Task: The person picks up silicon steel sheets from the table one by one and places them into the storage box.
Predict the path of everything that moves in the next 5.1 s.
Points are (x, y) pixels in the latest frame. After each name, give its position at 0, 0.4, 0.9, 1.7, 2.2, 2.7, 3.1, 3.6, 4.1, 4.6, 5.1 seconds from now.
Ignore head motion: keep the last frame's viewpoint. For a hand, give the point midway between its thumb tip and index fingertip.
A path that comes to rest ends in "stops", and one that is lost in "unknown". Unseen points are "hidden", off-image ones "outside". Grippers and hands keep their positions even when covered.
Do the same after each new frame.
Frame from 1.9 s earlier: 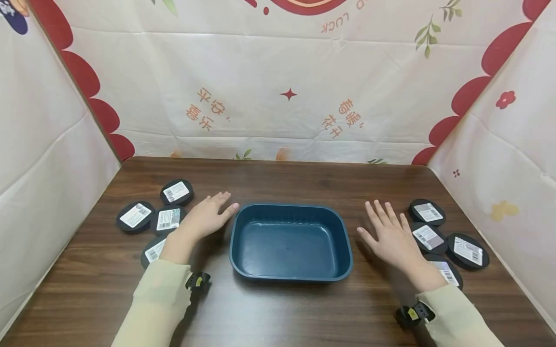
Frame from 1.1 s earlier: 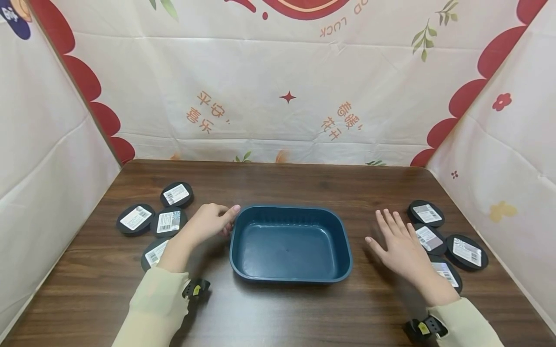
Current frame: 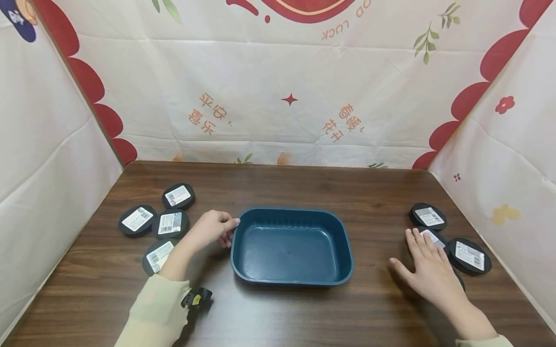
black round disc with white label: (460, 282) (460, 282) (460, 282) (440, 278) (440, 277) (441, 279) (441, 277) (441, 275) (437, 273) (429, 273) (416, 270)
right hand: (408, 243) (423, 252) (442, 262) (450, 275) (451, 276) (452, 276) (452, 276) (451, 271) (446, 267) (438, 267) (423, 263)

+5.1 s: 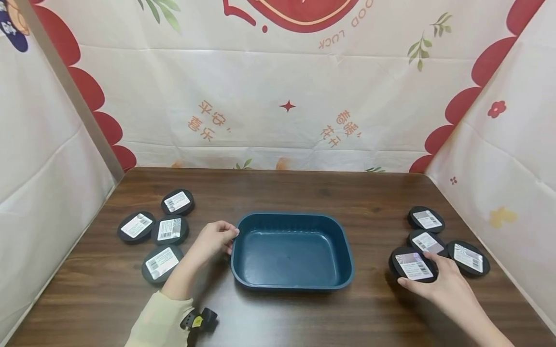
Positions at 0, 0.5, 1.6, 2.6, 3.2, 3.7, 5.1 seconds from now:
black round disc with white label: (414, 266) (396, 252) (350, 239) (324, 242) (317, 249) (311, 252) (308, 254)
right hand: (422, 265) (404, 252) (356, 239) (333, 242) (326, 249) (321, 252) (318, 259)

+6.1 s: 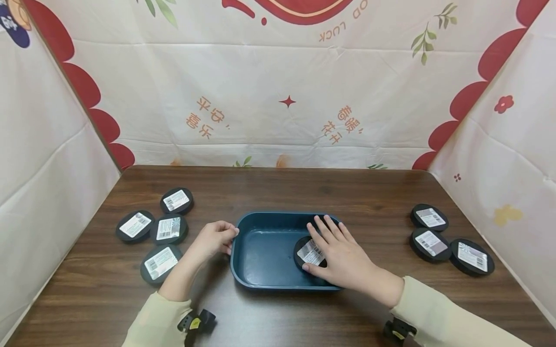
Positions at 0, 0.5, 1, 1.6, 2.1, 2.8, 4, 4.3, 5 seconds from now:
right hand: (314, 246) (321, 243) (332, 242) unknown

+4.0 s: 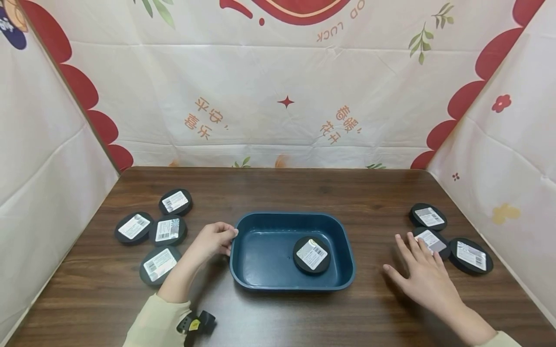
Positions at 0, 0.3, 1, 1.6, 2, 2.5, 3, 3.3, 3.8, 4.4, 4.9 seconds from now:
black round disc with white label: (432, 242) (432, 242) (432, 242) (432, 242) (432, 242) (432, 242) (422, 240) (421, 239) stops
right hand: (399, 248) (407, 247) (425, 245) (428, 242) (433, 242) (433, 242) (433, 240) (434, 240) (430, 243) stops

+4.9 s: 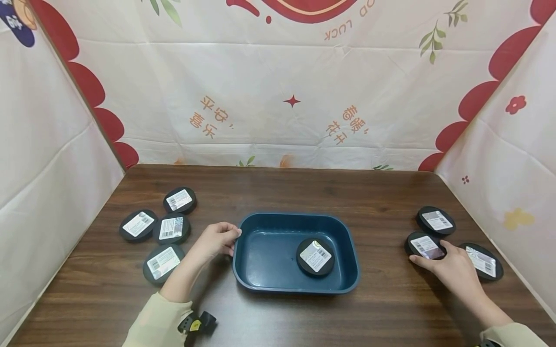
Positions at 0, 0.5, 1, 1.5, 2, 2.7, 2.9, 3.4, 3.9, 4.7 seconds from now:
black round disc with white label: (425, 247) (423, 246) (419, 245) (410, 242) (399, 241) (385, 236) (381, 235) (363, 235) (345, 238) (322, 246)
right hand: (435, 250) (434, 249) (429, 247) (420, 243) (409, 240) (395, 236) (391, 235) (372, 235) (354, 239) (331, 247)

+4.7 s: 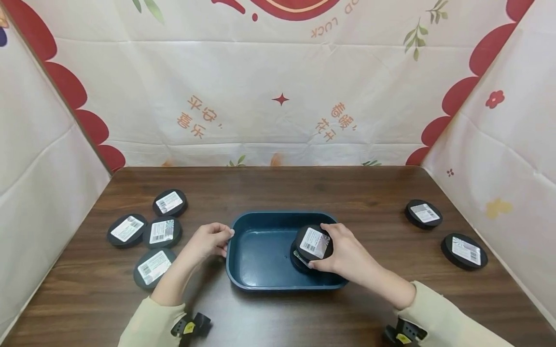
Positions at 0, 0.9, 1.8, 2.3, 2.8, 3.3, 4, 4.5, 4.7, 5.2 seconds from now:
right hand: (323, 243) (320, 248) (319, 253) (319, 253) (320, 254) (321, 245) (336, 240) (344, 240) (351, 238) (364, 242)

